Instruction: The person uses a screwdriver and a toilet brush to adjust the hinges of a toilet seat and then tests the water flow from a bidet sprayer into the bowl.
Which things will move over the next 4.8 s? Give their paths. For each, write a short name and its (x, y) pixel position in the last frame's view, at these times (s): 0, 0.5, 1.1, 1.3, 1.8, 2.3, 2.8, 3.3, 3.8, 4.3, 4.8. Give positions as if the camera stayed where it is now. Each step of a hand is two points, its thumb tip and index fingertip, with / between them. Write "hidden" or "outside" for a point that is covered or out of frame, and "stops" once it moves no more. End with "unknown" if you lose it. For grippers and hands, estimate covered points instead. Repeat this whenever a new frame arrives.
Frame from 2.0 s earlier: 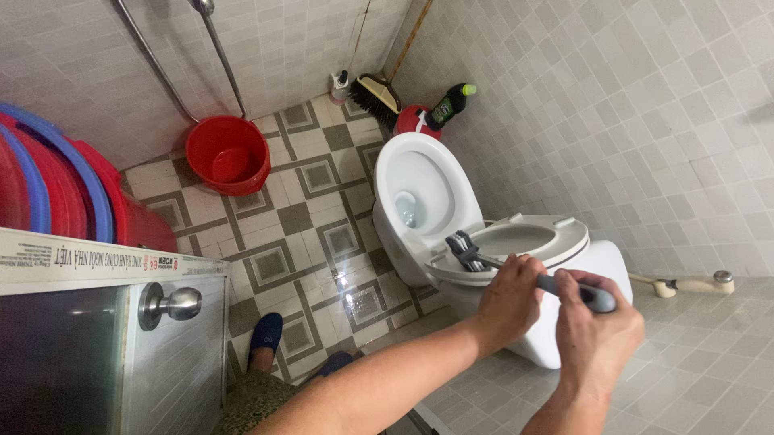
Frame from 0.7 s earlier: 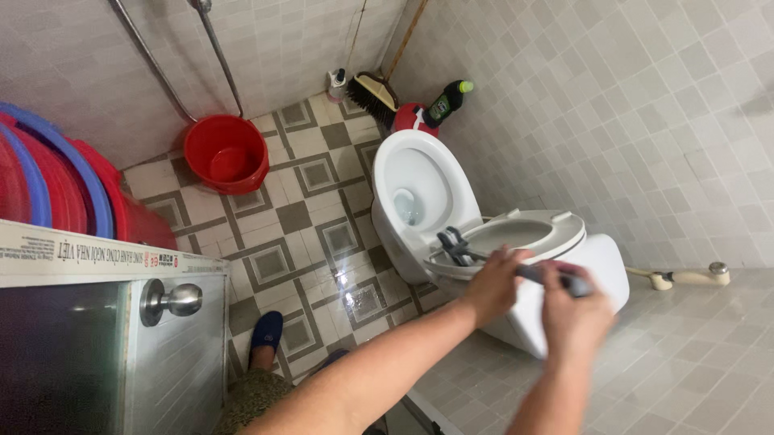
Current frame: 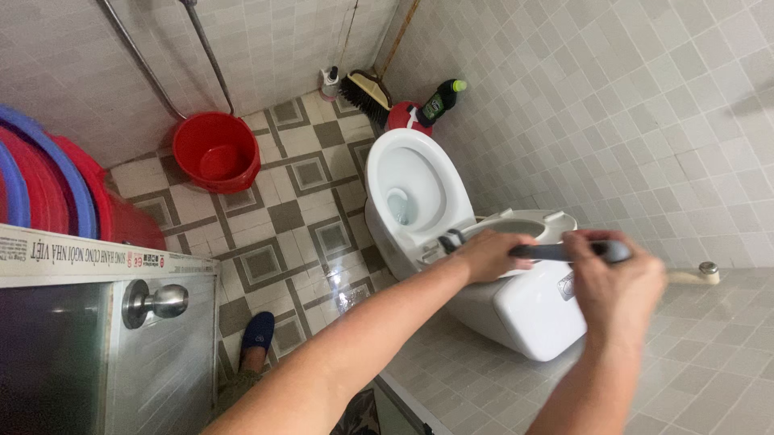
grey toilet brush: (522, 250) (486, 255) (514, 238) (540, 234) (516, 232) (469, 226) (432, 223) (408, 220) (424, 227) (443, 235) (433, 227)
left hand: (530, 266)/(538, 250) (496, 268)/(495, 256) (517, 259)/(520, 252) (538, 253)/(540, 245) (515, 248)/(518, 241) (462, 241)/(476, 236) (442, 241)/(437, 237) (404, 234)/(416, 233) (429, 236)/(427, 234) (434, 255)/(450, 252) (439, 235)/(431, 227)
right hand: (572, 237)/(580, 237) (530, 243)/(537, 248) (572, 229)/(579, 238) (597, 221)/(607, 234) (560, 213)/(567, 227) (520, 228)/(514, 233) (457, 244)/(460, 247) (424, 244)/(425, 246) (429, 247)/(431, 248) (461, 244)/(466, 250) (449, 244)/(453, 244)

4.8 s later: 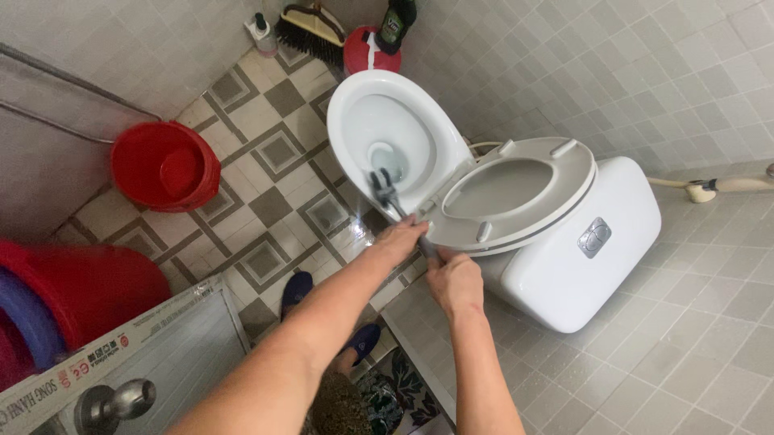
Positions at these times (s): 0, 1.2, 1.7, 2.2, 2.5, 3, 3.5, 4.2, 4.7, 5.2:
grey toilet brush: (411, 225) (462, 208) (486, 196) (560, 180) (609, 195) (662, 240) (721, 261) (684, 244) (654, 293) (564, 262)
left hand: (424, 225)/(413, 215) (464, 218)/(474, 214) (489, 222)/(497, 201) (568, 193)/(576, 183) (621, 212)/(619, 197) (647, 251)/(647, 233) (697, 275)/(708, 247) (659, 251)/(672, 233) (648, 307)/(658, 277) (554, 265)/(558, 247)
right hand: (430, 257)/(437, 250) (474, 225)/(481, 214) (490, 221)/(501, 212) (589, 192)/(603, 182) (668, 217)/(686, 210) outside outside outside outside (677, 270)/(666, 272)

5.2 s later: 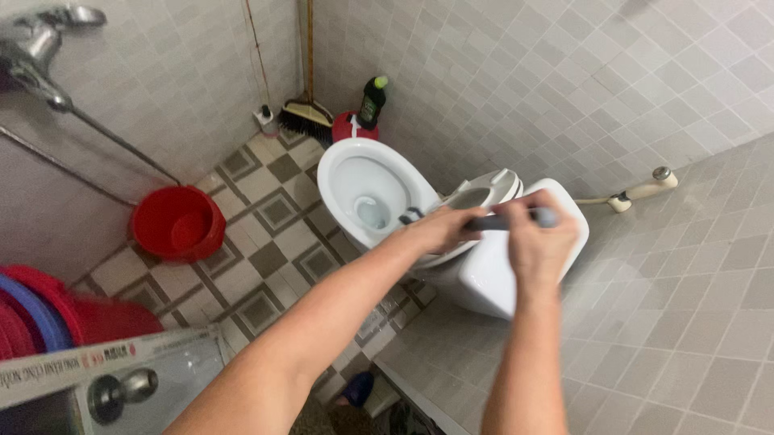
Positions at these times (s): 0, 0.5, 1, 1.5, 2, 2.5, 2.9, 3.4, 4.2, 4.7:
grey toilet brush: (472, 222) (452, 234) (412, 233) (381, 242) (390, 217) (396, 210) (407, 218) (411, 220) (412, 221) (426, 219)
left hand: (478, 237)/(482, 226) (460, 246)/(465, 232) (429, 227)/(433, 231) (397, 246)/(398, 251) (403, 228)/(405, 231) (409, 225)/(418, 220) (420, 235)/(421, 230) (423, 240)/(423, 232) (421, 240)/(422, 235) (432, 240)/(435, 233)
right hand: (513, 198)/(510, 202) (475, 220)/(477, 221) (421, 228)/(427, 226) (361, 251)/(363, 244) (375, 210)/(380, 209) (390, 197)/(394, 196) (414, 198)/(417, 198) (419, 201)/(423, 202) (423, 200)/(426, 202) (445, 203)/(449, 204)

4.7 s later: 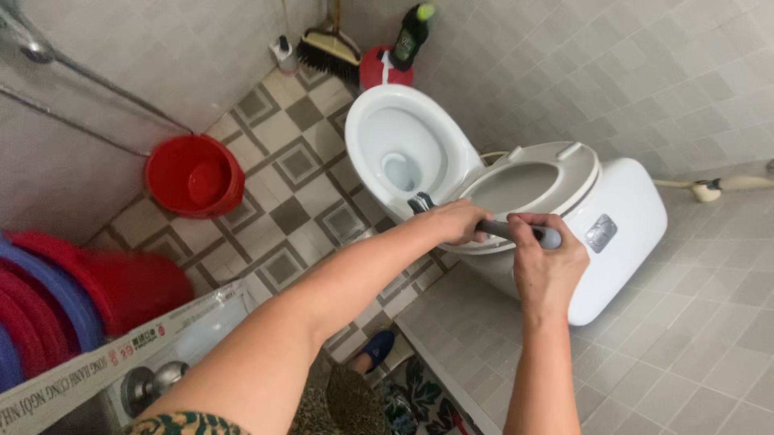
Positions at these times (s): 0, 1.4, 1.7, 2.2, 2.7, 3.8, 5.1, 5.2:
grey toilet brush: (481, 224) (553, 294) (505, 300) (635, 332) (629, 271) (576, 260) (686, 319) (700, 319)
left hand: (480, 241)/(484, 232) (546, 292)/(542, 275) (510, 295)/(513, 270) (616, 322)/(612, 296) (610, 271)/(616, 253) (547, 255)/(569, 250) (646, 309)/(656, 291) (657, 306)/(661, 294)
right hand: (518, 220)/(521, 219) (626, 329)/(627, 319) (555, 338)/(558, 325) outside (719, 336)/(723, 329) (616, 331)/(625, 324) outside outside

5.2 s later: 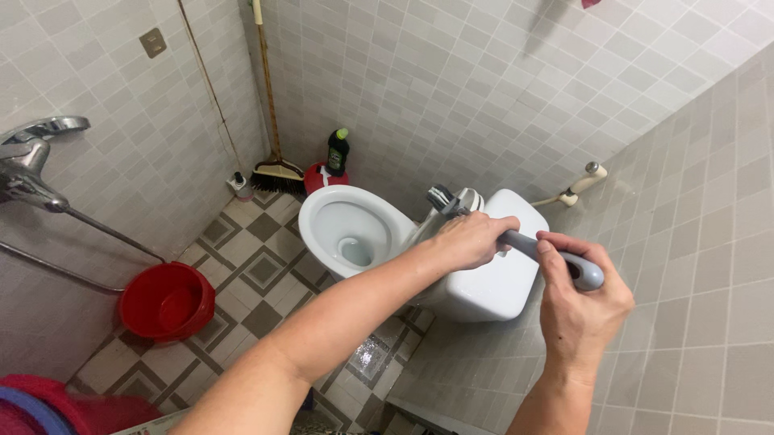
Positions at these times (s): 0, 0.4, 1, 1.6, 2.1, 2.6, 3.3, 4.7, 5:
grey toilet brush: (508, 237) (526, 239) (520, 238) (417, 195) (420, 205) (439, 226) (456, 188) (428, 246) (451, 218)
white toilet seat ring: (438, 236) (424, 242) (407, 241) (370, 199) (338, 171) stops
left hand: (506, 247)/(509, 240) (518, 248)/(540, 234) (510, 244)/(529, 237) (412, 205)/(429, 190) (419, 219)/(431, 208) (458, 239)/(452, 231) (467, 197)/(468, 188) (438, 264)/(432, 259) (457, 241)/(456, 235)
right hand: (547, 241)/(551, 236) (578, 259)/(581, 256) (576, 258)/(575, 259) (454, 214)/(453, 211) (434, 224)/(437, 218) (425, 244)/(426, 237) (442, 165)/(444, 179) (456, 206)/(448, 224) (489, 164)/(478, 182)

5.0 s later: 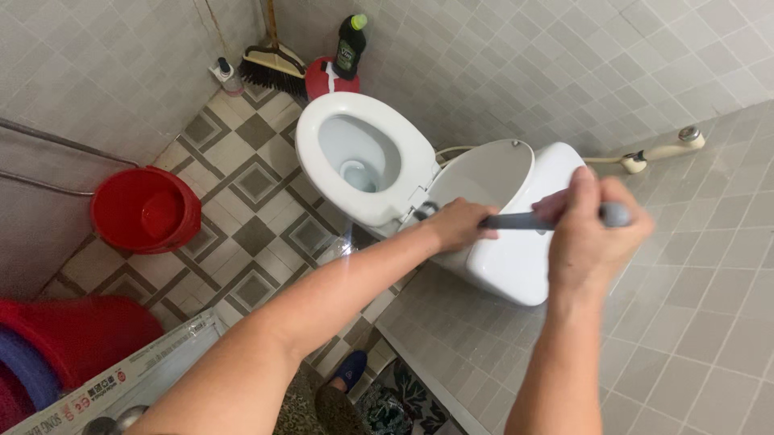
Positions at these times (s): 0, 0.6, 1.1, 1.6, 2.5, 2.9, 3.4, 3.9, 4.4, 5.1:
grey toilet brush: (498, 221) (447, 234) (423, 246) (457, 190) (436, 216) (471, 200) (507, 192) (478, 203) (448, 236) (485, 216)
left hand: (494, 238)/(492, 229) (448, 248)/(448, 233) (433, 259)/(440, 246) (456, 214)/(468, 198) (453, 235)/(459, 223) (480, 218)/(489, 208) (513, 205)/(525, 199) (490, 209)/(503, 205) (460, 242)/(470, 235) (495, 227)/(503, 222)
right hand: (585, 176)/(564, 201) (486, 205)/(474, 223) (424, 259)/(431, 258) (441, 211)/(448, 205) (427, 235)/(437, 230) (455, 224)/(464, 220) (493, 214)/(505, 210) (470, 213)/(483, 211) (451, 235)/(462, 240) (496, 219)/(507, 222)

